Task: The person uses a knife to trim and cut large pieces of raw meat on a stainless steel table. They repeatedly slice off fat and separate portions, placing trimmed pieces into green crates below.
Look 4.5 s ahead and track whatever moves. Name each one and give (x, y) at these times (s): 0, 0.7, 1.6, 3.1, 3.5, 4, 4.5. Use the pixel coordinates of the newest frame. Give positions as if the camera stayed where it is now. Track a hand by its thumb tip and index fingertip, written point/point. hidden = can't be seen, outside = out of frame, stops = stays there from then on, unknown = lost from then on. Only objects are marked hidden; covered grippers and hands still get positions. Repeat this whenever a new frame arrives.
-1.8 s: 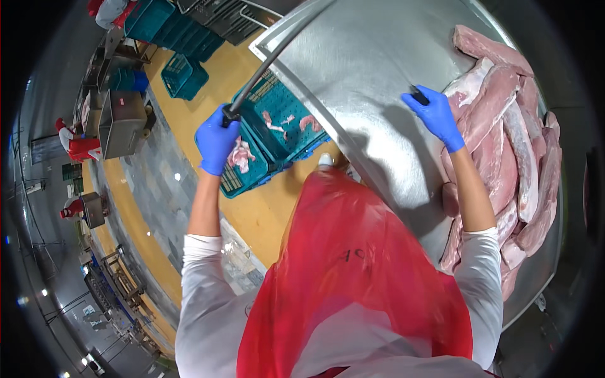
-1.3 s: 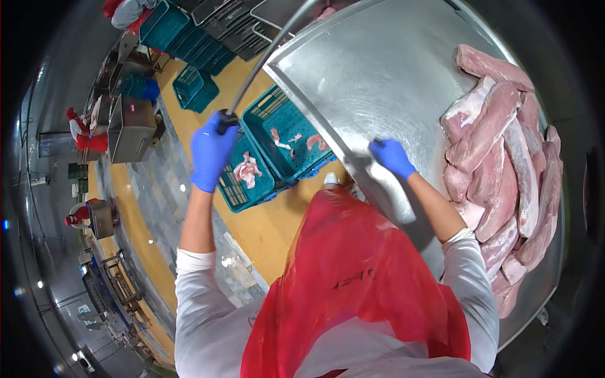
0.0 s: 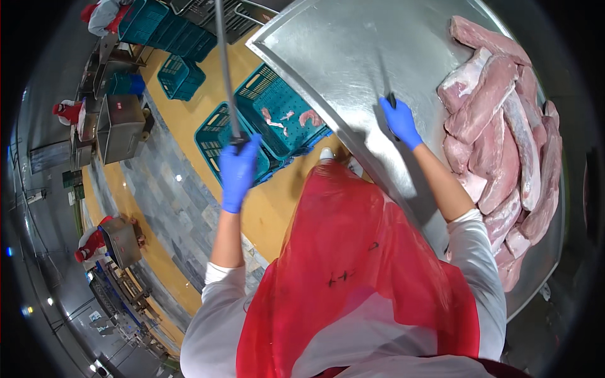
black-handled butcher knife: (387, 83) (399, 94) (367, 105) (342, 135) (370, 57) (333, 144) (338, 134)
honing steel: (225, 66) (247, 64) (314, 83) (309, 53) (311, 51) (280, 41) (241, 68)
left hand: (255, 138)/(253, 147) (251, 126)/(247, 132) (321, 147)/(317, 152) (252, 113)/(248, 106) (258, 112)/(254, 106) (237, 97)/(231, 94) (223, 113)/(216, 103)
right hand: (381, 100)/(384, 108) (391, 103)/(401, 96) (363, 114)/(368, 109) (380, 131)/(379, 127) (384, 86)/(382, 81) (363, 134)/(362, 130) (366, 129)/(368, 130)

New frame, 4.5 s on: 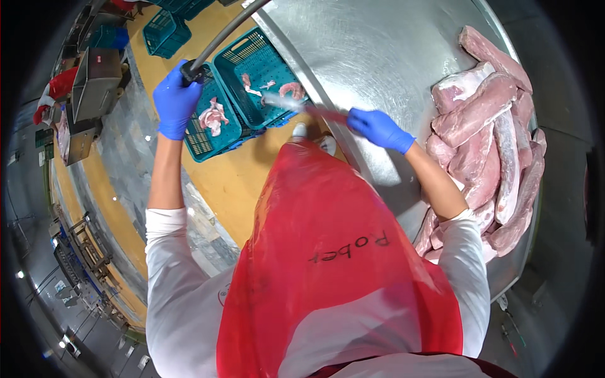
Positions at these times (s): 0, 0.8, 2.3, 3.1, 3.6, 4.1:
black-handled butcher knife: (321, 112) (337, 103) (284, 85) (511, 96) (519, 97) (493, 44)
honing steel: (232, 26) (365, 16) outside outside outside outside
left hand: (202, 72)/(196, 61) outside outside outside outside outside
right hand: (353, 111)/(354, 113) (360, 120)/(359, 117) (323, 96)/(323, 93) (489, 96)/(473, 86) (496, 89)/(489, 88) (475, 45)/(456, 48)

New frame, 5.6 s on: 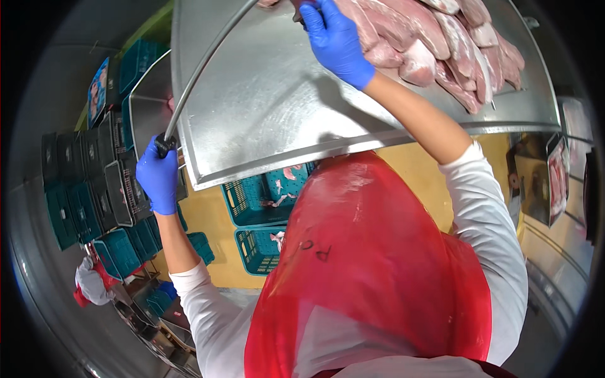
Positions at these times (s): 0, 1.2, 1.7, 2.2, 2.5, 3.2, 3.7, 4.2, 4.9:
black-handled butcher knife: (299, 9) (429, 98) (396, 73) (342, 121) (383, 118) (363, 136) (349, 125) (330, 112) (351, 135)
honing steel: (206, 59) (197, 87) stops
long pork loin: (357, 21) outside (314, 27) (291, 130) (300, 114) (308, 115) (304, 118) (293, 117) (277, 129)
left hand: (170, 141)/(165, 139) (357, 24)/(325, 22) (296, 99)/(276, 82) (243, 170)/(231, 154) (328, 101)/(327, 89) (325, 97)/(318, 94) (323, 97)/(319, 96) (326, 84)/(319, 89) (259, 88)/(260, 80)
right hand: (301, 27)/(299, 26) (424, 121)/(423, 127) (403, 97)/(403, 89) (363, 144)/(358, 120) (385, 142)/(390, 122) (374, 160)/(372, 140) (358, 141)/(353, 120) (334, 124)/(332, 110) (368, 148)/(359, 130)

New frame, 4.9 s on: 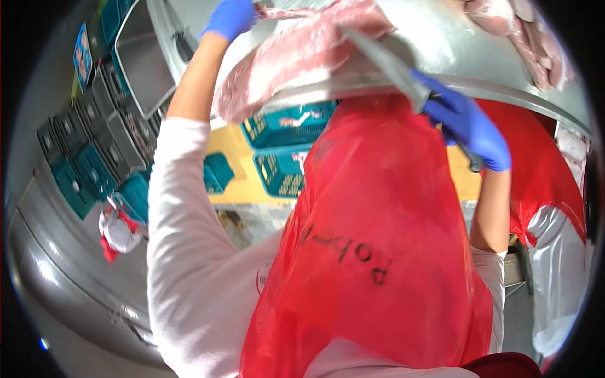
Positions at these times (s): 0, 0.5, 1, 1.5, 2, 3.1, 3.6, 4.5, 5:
black-handled butcher knife: (402, 77) (378, 66) (389, 24) (379, 5) (408, 49) (377, 48) (348, 34) (409, 49) (325, 38)
long pork loin: (295, 52) (295, 56) (306, 50) (289, 56) (310, 28) (312, 46) (304, 48) (304, 50) (295, 53)
short meat trimming: (282, 13) (266, 60) (250, 120) hidden hidden hidden hidden hidden hidden
left hand: (264, 3)/outside outside (229, 84)/(242, 83) (255, 116)/(236, 111) (285, 53)/(271, 22) (320, 20)/(313, 23) (317, 12)/(314, 17) (320, 10)/(310, 23) (316, 7)/(308, 16)
right hand: (424, 103)/(412, 72) (392, 91)/(387, 64) (397, 45)/(395, 29) (397, 38)/(396, 6) (421, 78)/(422, 48) (394, 75)/(386, 46) (366, 56)/(355, 32) (428, 86)/(419, 54) (333, 53)/(327, 30)

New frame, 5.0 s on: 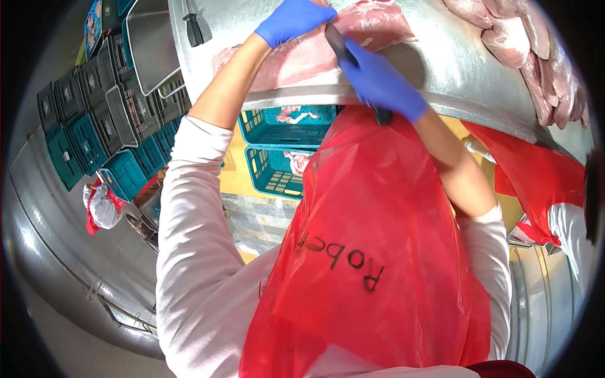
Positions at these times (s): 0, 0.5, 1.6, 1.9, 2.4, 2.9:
black-handled butcher knife: (337, 45) (304, 53) (261, 86) (263, 101) (277, 100) (295, 98)
long strip of fatty meat: (320, 5) (297, 40) (208, 67) (190, 98) (136, 151) (160, 215)
left hand: (333, 13)/(324, 20) outside/(334, 9) (181, 13)/(198, 7) (109, 76)/(115, 67) (96, 166)/(102, 156) (149, 240)/(146, 237)
right hand: (343, 61)/(340, 37) (324, 91)/(326, 81) (264, 101)/(259, 75) (268, 114)/(257, 90) (234, 123)/(226, 109) (308, 107)/(286, 92)

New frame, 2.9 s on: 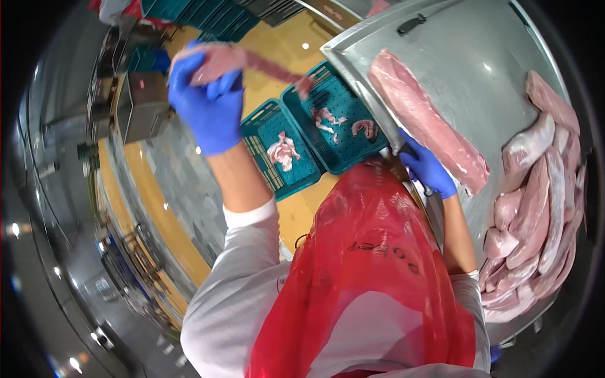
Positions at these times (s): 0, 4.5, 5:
black-handled butcher knife: (402, 144) (503, 231) (503, 231)
long strip of fatty meat: (251, 60) (343, 133) (343, 133)
right hand: (403, 159)/(400, 133) (523, 347)/(532, 336) (521, 345)/(529, 335)

